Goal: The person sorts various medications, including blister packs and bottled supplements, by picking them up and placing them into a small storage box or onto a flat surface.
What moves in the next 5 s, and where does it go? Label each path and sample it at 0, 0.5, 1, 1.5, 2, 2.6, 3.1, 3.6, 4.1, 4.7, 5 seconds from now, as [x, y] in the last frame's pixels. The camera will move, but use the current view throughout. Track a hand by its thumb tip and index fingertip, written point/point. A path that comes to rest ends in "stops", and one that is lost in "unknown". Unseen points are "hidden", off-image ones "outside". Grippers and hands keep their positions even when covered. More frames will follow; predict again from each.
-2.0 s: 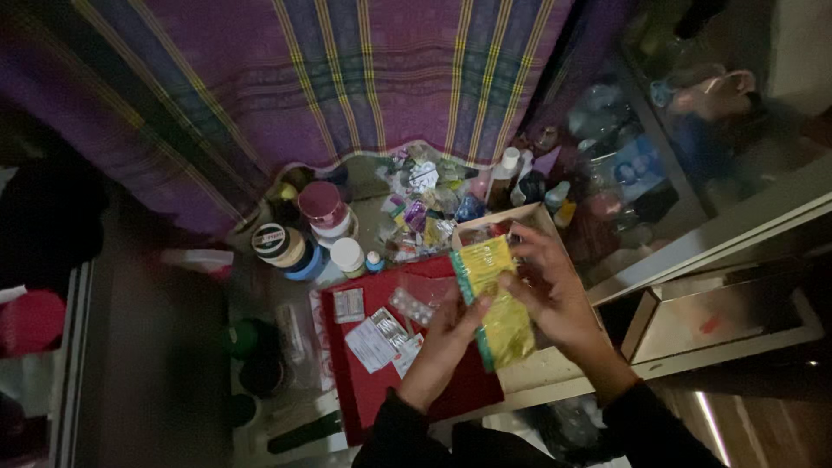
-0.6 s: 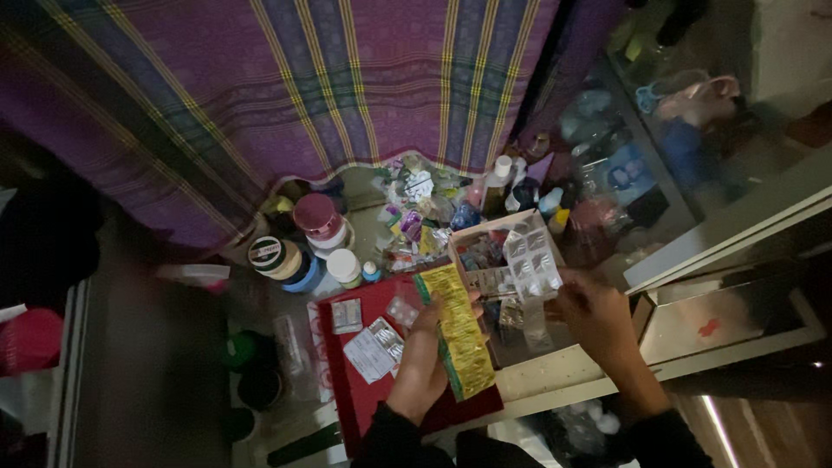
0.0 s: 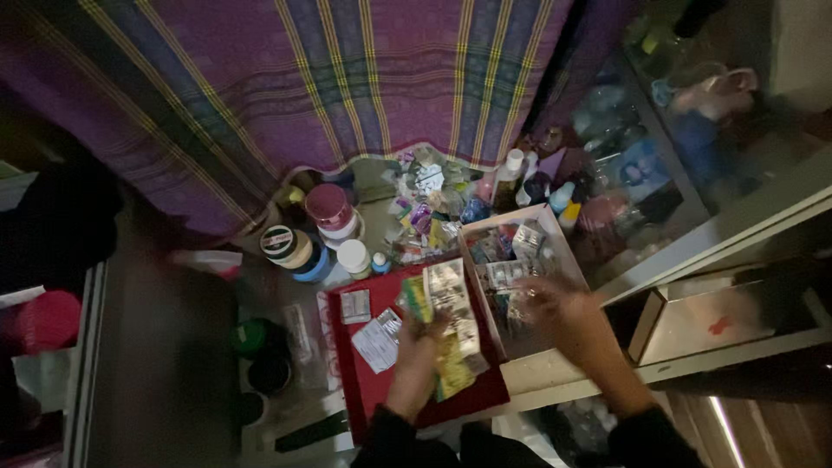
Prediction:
yellow medicine strip with green edge: [439, 341] [403, 335] [433, 271] [420, 271] hidden hidden hidden hidden hidden hidden hidden
long silver foil strip with green edge: [526, 243] [528, 256] [462, 331] [462, 327] [454, 325] [446, 322] [453, 342] [436, 347] [429, 355] [425, 342] [436, 344]
small silver blister pack: [502, 274] [502, 274] [502, 274] [502, 274] [502, 274] [502, 274] [503, 275] [480, 300] [459, 342] hidden hidden
left hand: [443, 313]/[441, 307] [407, 308]/[400, 293] [444, 289]/[462, 280] [441, 284]/[457, 271] [422, 282]/[439, 274] [387, 276]/[442, 278] [388, 292]/[449, 285] [372, 292]/[434, 290] [368, 297]/[431, 306] [372, 290]/[418, 291] [385, 285]/[438, 299]
right hand: [524, 312]/[523, 286] [536, 272]/[549, 254] [477, 321]/[470, 274] [475, 323]/[476, 315] [469, 336]/[473, 313] [462, 342]/[465, 323] [511, 290]/[519, 290] [497, 306]/[497, 295] [496, 311]/[491, 300] [477, 358]/[481, 340] [475, 349]/[482, 331]

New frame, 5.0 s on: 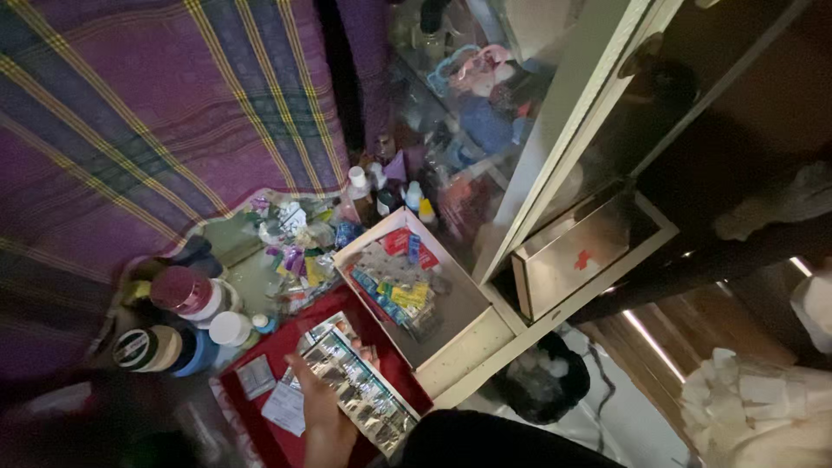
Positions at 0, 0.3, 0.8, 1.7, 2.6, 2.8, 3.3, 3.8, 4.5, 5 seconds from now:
long silver foil strip with green edge: [359, 390] [359, 391] [363, 394] [385, 379] [399, 384] [385, 397] hidden hidden hidden hidden
long foil strip with blue edge: hidden hidden hidden [404, 297] [405, 330] [393, 359] [370, 385] [370, 380] [361, 388] [328, 402]
left hand: [289, 357]/[351, 343] [289, 360]/[342, 342] [284, 366]/[352, 351] [343, 337]/[374, 323] [378, 334]/[366, 337] [332, 346]/[365, 321] [339, 347]/[353, 338] [327, 347]/[353, 326] [338, 354]/[357, 353] [299, 370]/[319, 359]
right hand: [396, 377]/[399, 355] [402, 373]/[407, 351] [424, 341]/[430, 318] [442, 339]/[448, 301] [432, 331]/[426, 313] [417, 349]/[409, 330] [399, 379]/[397, 351] [400, 374]/[412, 372] [418, 314]/[372, 277] [410, 296]/[389, 262]

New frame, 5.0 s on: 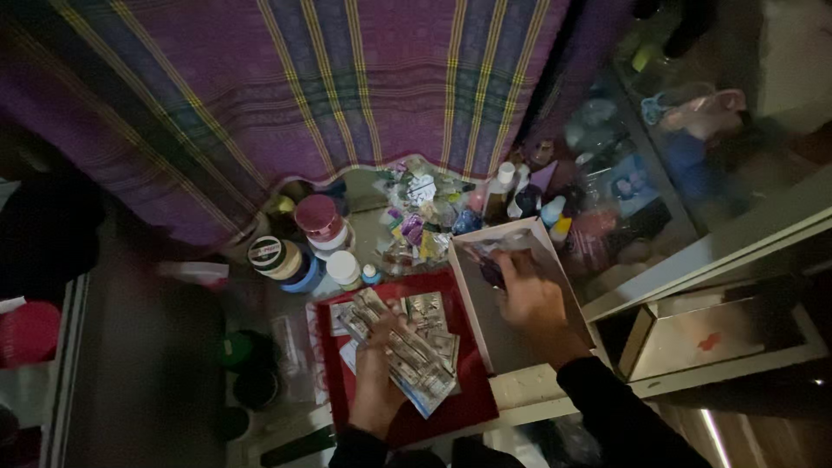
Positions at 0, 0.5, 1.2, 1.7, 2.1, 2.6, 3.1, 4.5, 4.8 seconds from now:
long foil strip with blue edge: [400, 354] [373, 376] [364, 368] [363, 355] [364, 356] [356, 365] [315, 404] stops
bunch of assorted blister packs and sachets: [502, 263] [493, 274] [407, 337] [415, 345] stops
small yellow packet: hidden hidden [533, 331] [508, 282] [492, 253] [481, 264] [393, 347] hidden [406, 352]
dark supplement bottle with green cap: [243, 348] [243, 348] [243, 348] [243, 348] [243, 348] [243, 348] [243, 348] [310, 343] [321, 360]
left hand: [383, 313]/[400, 311] [356, 339]/[368, 330] [359, 336]/[350, 340] [366, 349]/[338, 317] [382, 354]/[336, 325] [362, 366]/[341, 338] [258, 369]/[251, 342] [215, 348]/[243, 344] [235, 351]/[257, 343]
right hand: [500, 293]/[498, 253] [511, 297]/[516, 265] [409, 376]/[404, 319] [520, 316]/[528, 305] [490, 262]/[498, 246] [473, 271]/[489, 249] [401, 329]/[411, 316] [288, 362]/[320, 328] [323, 350]/[319, 358]

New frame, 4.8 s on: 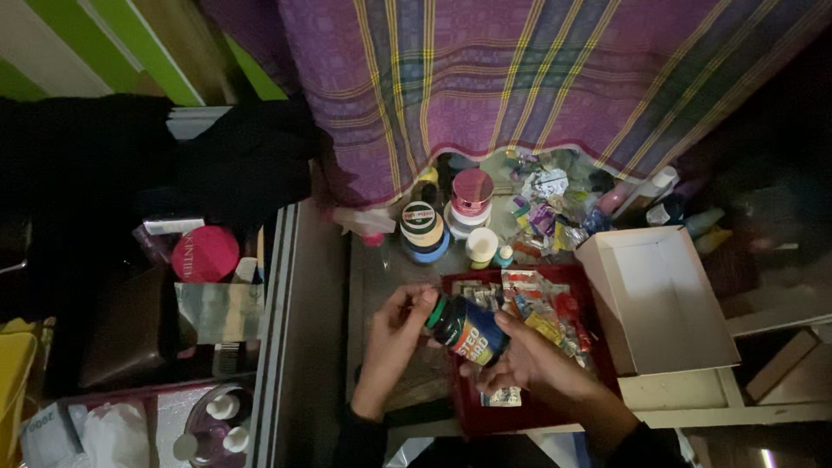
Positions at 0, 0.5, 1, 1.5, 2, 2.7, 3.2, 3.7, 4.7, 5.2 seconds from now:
dark supplement bottle with green cap: [465, 329] [500, 356] [584, 338] [654, 312] [664, 303] [637, 306] [626, 314] [678, 267] [626, 251] [626, 251]
left hand: [425, 298]/[433, 297] [491, 299]/[485, 308] [571, 291]/[564, 294] [623, 267]/[624, 279] [634, 270]/[637, 277] [614, 273]/[620, 270] [603, 278]/[610, 294] [591, 258]/[597, 253] [521, 309]/[526, 293] [410, 355]/[385, 338]
right hand: [504, 317]/[479, 326] [534, 358]/[531, 316] [647, 314]/[593, 320] [755, 283]/[667, 301] [755, 286]/[675, 305] [753, 290]/[676, 280] [748, 294]/[677, 274] [690, 303]/[735, 243] [672, 266]/[688, 227] [429, 354]/[409, 325]

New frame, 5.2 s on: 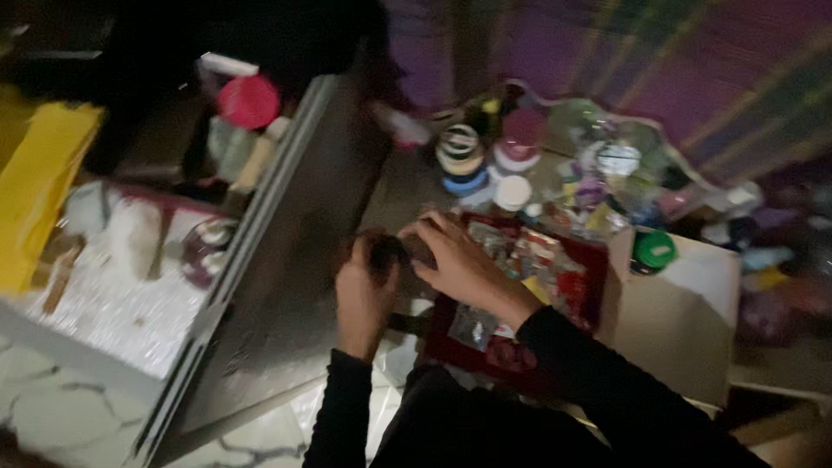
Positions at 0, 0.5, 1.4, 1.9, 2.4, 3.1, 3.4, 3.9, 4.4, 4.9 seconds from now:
black-capped bottle with orange and white label: [385, 256] [385, 244] [665, 312] [723, 356] [730, 290] [722, 287] stops
white bottle with green and yellow label: [511, 196] [511, 196] [511, 196] [511, 196] [511, 196] [511, 196] [524, 204] [587, 268] [635, 292] [641, 299]
left hand: [394, 259]/[379, 235] [386, 267]/[365, 239] [632, 291]/[647, 314] [654, 339]/[649, 312] [611, 347]/[608, 322] [576, 333]/[575, 304] [510, 297]/[512, 271] [574, 282]/[577, 267] [649, 336]/[637, 286] [648, 342]/[636, 293]
right hand: [412, 265]/[405, 233] [392, 254]/[392, 217] [730, 308]/[715, 274] [761, 347]/[778, 332] [718, 291]/[752, 266] [574, 233]/[591, 208] [527, 216]/[548, 187] [659, 257]/[633, 231] [717, 299]/[685, 264] [722, 302]/[686, 270]

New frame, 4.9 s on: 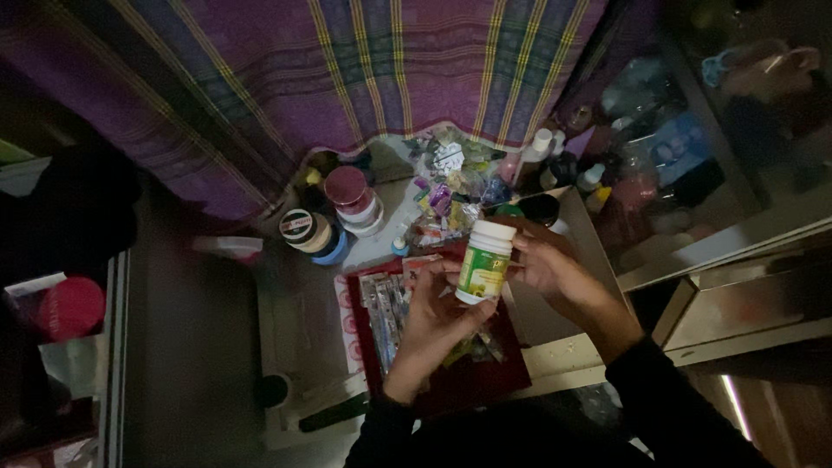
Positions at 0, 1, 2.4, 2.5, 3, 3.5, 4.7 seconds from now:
white bottle with green and yellow label: [485, 263] [494, 266] [561, 235] [554, 245] [533, 249] [518, 247] [518, 247]
white bottle with dark green cap: [273, 391] [273, 391] [273, 391] [273, 391] [273, 391] [273, 391] [410, 281]
left hand: [487, 306]/[462, 269] [499, 309]/[474, 272] [450, 315]/[441, 288] [447, 315]/[442, 289] [451, 316]/[444, 289] [383, 324]/[372, 302] [394, 310]/[387, 294]
right hand: [521, 235]/[493, 223] [520, 244]/[498, 241] [573, 241]/[562, 211] [568, 255]/[558, 225] [554, 262]/[533, 226] [393, 319]/[380, 297] [427, 259]/[418, 237]

